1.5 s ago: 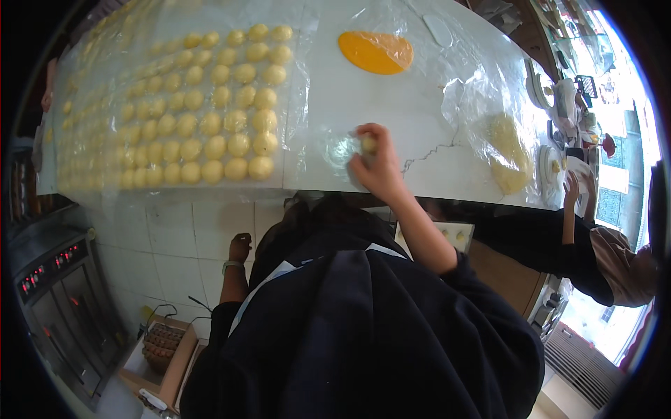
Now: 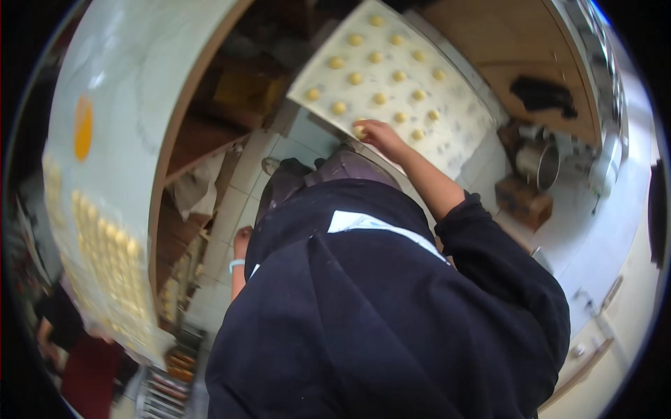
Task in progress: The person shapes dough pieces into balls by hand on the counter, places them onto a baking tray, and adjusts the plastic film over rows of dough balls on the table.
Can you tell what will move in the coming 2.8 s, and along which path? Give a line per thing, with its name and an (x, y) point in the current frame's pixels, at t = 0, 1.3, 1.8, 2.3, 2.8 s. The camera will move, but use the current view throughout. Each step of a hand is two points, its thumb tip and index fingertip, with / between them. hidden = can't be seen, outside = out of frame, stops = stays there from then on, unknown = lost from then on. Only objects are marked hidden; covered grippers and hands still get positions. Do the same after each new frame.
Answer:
left hand: (246, 225)/(246, 223) (246, 222)/(248, 219) (247, 230)/(249, 229) (240, 202)/(241, 201) (208, 237)/(210, 230)
right hand: (359, 123)/(350, 121) (407, 104)/(411, 100) outside unknown

